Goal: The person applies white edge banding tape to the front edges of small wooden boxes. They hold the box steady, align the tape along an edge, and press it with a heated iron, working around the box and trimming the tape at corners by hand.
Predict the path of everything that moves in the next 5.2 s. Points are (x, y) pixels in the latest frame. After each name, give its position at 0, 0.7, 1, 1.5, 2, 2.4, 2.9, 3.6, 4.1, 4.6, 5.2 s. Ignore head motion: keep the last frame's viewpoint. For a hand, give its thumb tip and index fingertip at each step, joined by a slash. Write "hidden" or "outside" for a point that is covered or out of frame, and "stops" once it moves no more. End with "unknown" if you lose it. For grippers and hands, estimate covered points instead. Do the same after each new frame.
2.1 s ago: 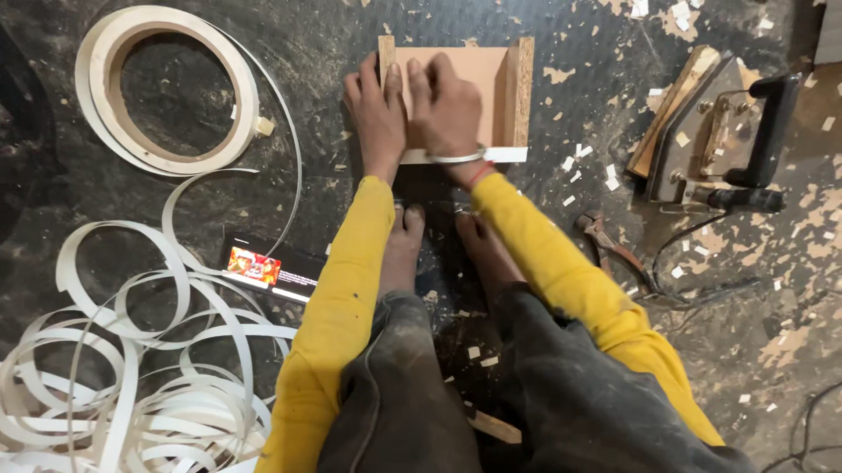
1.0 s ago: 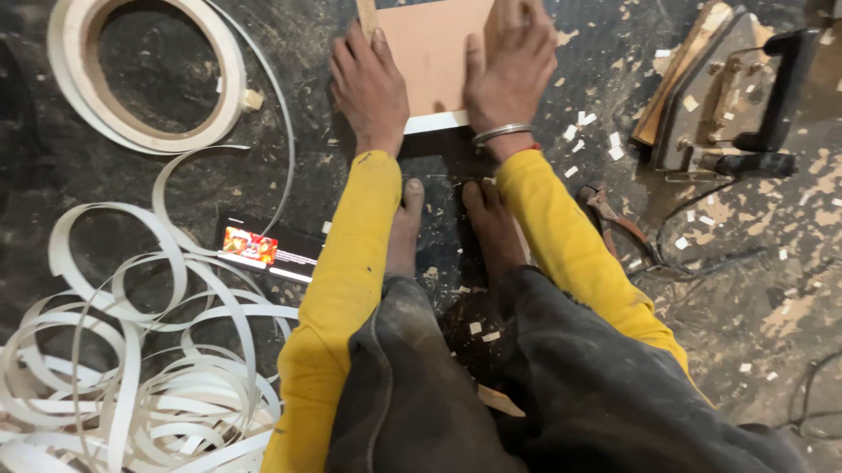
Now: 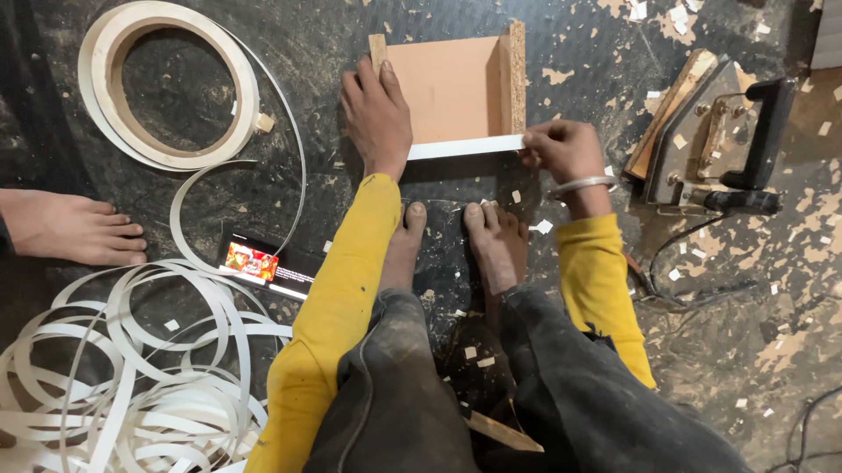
small open wooden box: (450, 89) (453, 94) (452, 92) (454, 96) (470, 110) (477, 108) (469, 75) (467, 82) (471, 85) (470, 77) (470, 77)
white edge banding strip trailing from a roll: (179, 197) (179, 197) (179, 197) (179, 197) (179, 197) (182, 189) (426, 134) (440, 153) (399, 159) (404, 144) (413, 146)
left hand: (389, 67)/(371, 60) (393, 70)/(375, 62) (390, 68)/(374, 57) (338, 86)/(364, 78) (379, 79)/(373, 44) (216, 181)/(184, 164) (432, 146)/(434, 131) (450, 168)/(451, 150) (450, 169)/(452, 160) (378, 225)/(350, 211) (270, 292)/(239, 275)
right hand: (528, 133)/(528, 137) (532, 139)/(537, 139) (541, 138)/(543, 139) (550, 122)/(562, 90) (508, 192)/(512, 160) (495, 191)/(492, 172) (512, 157)/(537, 106) (502, 170)/(504, 143) (509, 171)/(509, 153) (520, 150)/(518, 136) (516, 159)/(520, 138)

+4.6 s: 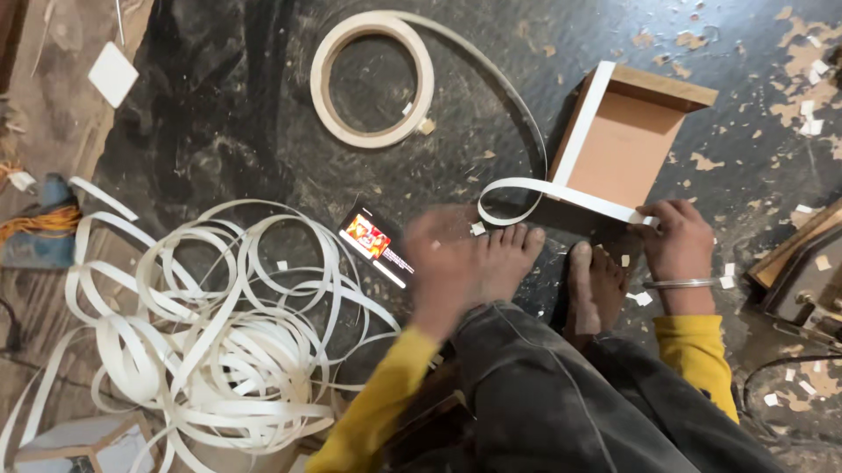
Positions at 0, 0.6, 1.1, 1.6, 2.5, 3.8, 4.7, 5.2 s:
white edge banding strip trailing from a roll: (533, 185) (542, 189) (544, 189) (550, 189) (553, 185) (538, 186) stops
left hand: (487, 249)/(465, 227) (367, 273)/(348, 250) (371, 274)/(352, 254) (377, 275)/(362, 257) (377, 278)/(363, 264) (525, 244)/(529, 230) stops
right hand: (640, 225)/(643, 212) (634, 233)/(645, 214) (639, 233)/(652, 215) (645, 234)/(659, 216) (659, 232)/(669, 215) (633, 227)/(643, 211) stops

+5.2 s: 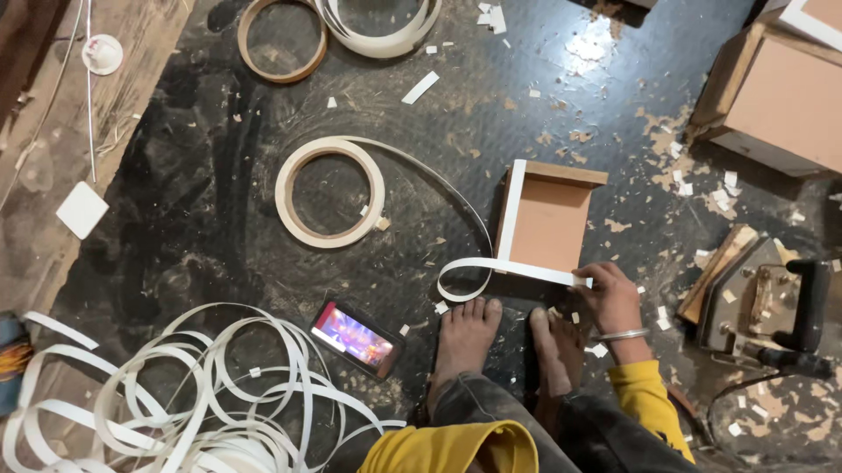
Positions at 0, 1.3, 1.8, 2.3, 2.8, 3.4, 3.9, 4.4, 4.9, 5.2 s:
small open wooden box: (547, 223) (547, 223) (544, 229) (546, 228) (551, 206) stops
white edge banding strip trailing from a roll: (489, 263) (479, 268) (477, 278) (477, 281) (489, 261) (486, 266) (490, 267) (487, 264) stops
clothes iron with black handle: (760, 305) (760, 305) (760, 305) (760, 305) (737, 325) (651, 304) (629, 300) (594, 287) (564, 279) (553, 277)
left hand: (486, 318)/(489, 302) (552, 293)/(561, 268) (540, 299)/(540, 284) (541, 298)/(539, 287) (556, 273)/(554, 263) (557, 280)/(559, 264) (561, 279)/(563, 261) (516, 279)/(516, 262) (502, 276)/(501, 270) (498, 274)/(495, 269)
right hand: (572, 287)/(579, 272) (570, 297)/(571, 281) (561, 303)/(566, 285) (510, 359)/(500, 339) (704, 298)/(714, 304) (645, 290)/(657, 280) (618, 281)/(633, 274) (586, 280)/(605, 270) (552, 281)/(574, 266) (545, 280)/(568, 269)

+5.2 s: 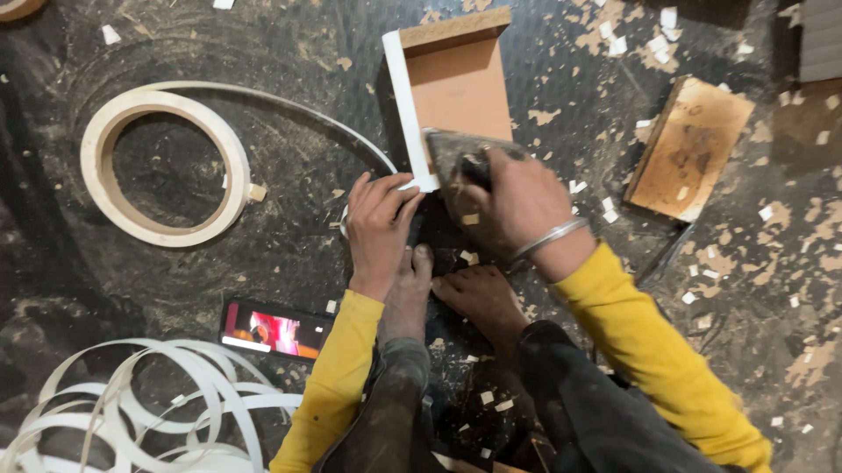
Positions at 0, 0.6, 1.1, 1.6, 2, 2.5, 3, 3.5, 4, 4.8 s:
white edge banding strip trailing from a roll: (399, 188) (397, 187) (406, 189) (405, 196) (395, 196) (379, 197) (355, 197) (378, 193) (385, 195) (400, 195)
clothes iron with black handle: (476, 187) (525, 192) (489, 206) (525, 201) (487, 180) (540, 167) (452, 178) (552, 196) (697, 165) (699, 160)
left hand: (418, 196)/(413, 191) (407, 200)/(404, 192) (410, 192)/(399, 181) (405, 198)/(401, 193) (391, 201)/(397, 190) (381, 203)/(384, 192) (370, 199)/(373, 188) (421, 195)/(413, 185) (411, 193)/(406, 183) (415, 193)/(416, 187)
right hand: (471, 190)/(495, 169) (518, 194)/(531, 167) (478, 213)/(499, 189) (525, 221)/(528, 204) (469, 213)/(494, 200) (522, 205)/(536, 186) (436, 224)/(454, 205) (549, 221)/(557, 206) (473, 276)/(461, 255) (449, 208)/(438, 192)

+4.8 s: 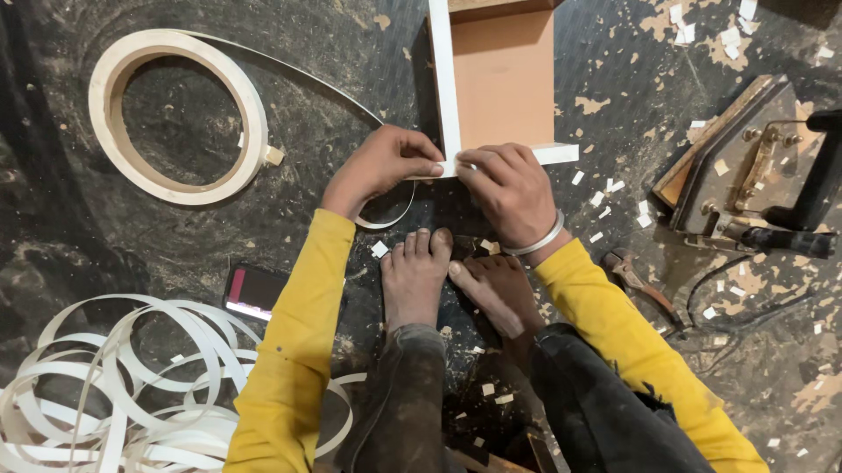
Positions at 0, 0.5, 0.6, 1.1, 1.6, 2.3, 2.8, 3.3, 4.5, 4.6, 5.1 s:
small open wooden box: (500, 79) (503, 75) (502, 76) (499, 75) (492, 72) (503, 70) (503, 62) (500, 66) (495, 73) stops
white edge banding strip trailing from a roll: (424, 171) (451, 167) (457, 169) (456, 170) (436, 176) (432, 159) (437, 156) (337, 218) stops
left hand: (440, 171)/(440, 164) (440, 164)/(434, 156) (437, 167)/(429, 164) (436, 160)/(428, 163) (441, 160)/(436, 159) (439, 149)/(435, 153) (437, 140)/(438, 151) (361, 142)/(340, 124) (452, 86)/(457, 52) (460, 87)/(464, 55) (480, 174)/(480, 148)
right hand: (475, 191)/(466, 172) (469, 197)/(461, 175) (467, 199)/(459, 174) (459, 196)/(452, 169) (464, 195)/(455, 166) (459, 202)/(453, 152) (452, 207)/(449, 148) (455, 214)/(448, 150) (527, 162)/(531, 138) (527, 161)/(531, 140) (532, 167)/(531, 145)

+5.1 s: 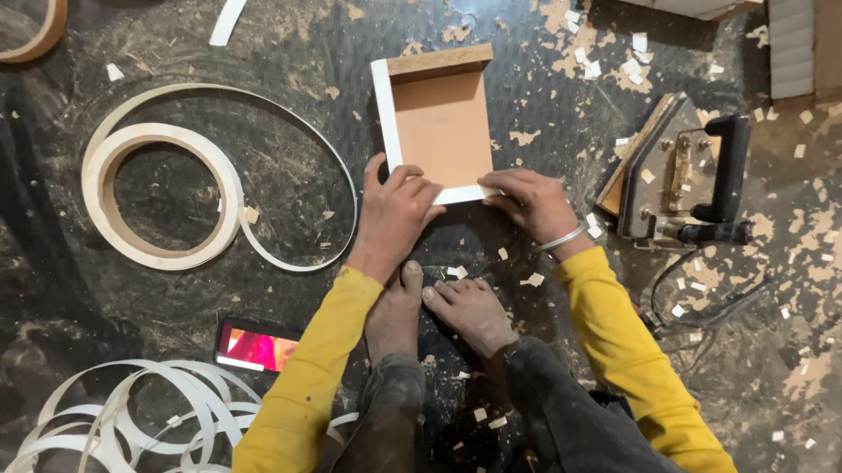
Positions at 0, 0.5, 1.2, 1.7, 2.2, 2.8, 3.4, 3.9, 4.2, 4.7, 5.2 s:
small open wooden box: (437, 126) (434, 131) (431, 131) (434, 135) (453, 127) (452, 123) (456, 119) (450, 130) (448, 122) (455, 140) (456, 143)
clothes iron with black handle: (682, 173) (682, 173) (682, 173) (682, 173) (669, 179) (541, 184) (471, 221) (600, 187) (662, 200) stops
left hand: (444, 211)/(440, 188) (436, 215)/(436, 196) (434, 213)/(433, 198) (419, 210)/(403, 179) (430, 162)/(416, 161) (433, 156)/(425, 161) (405, 127)/(402, 142) (400, 135)/(367, 97) (470, 210)/(467, 163) (417, 159)/(388, 129) (419, 143)/(398, 134)
right hand: (489, 199)/(485, 180) (494, 201)/(486, 183) (463, 152)/(474, 125) (443, 294)/(427, 273) (449, 291)/(438, 270) (515, 159)/(537, 165) (454, 232)/(475, 212) (593, 152)/(602, 157) (667, 159)/(677, 179) (443, 173)/(451, 143) (522, 158)/(524, 135)

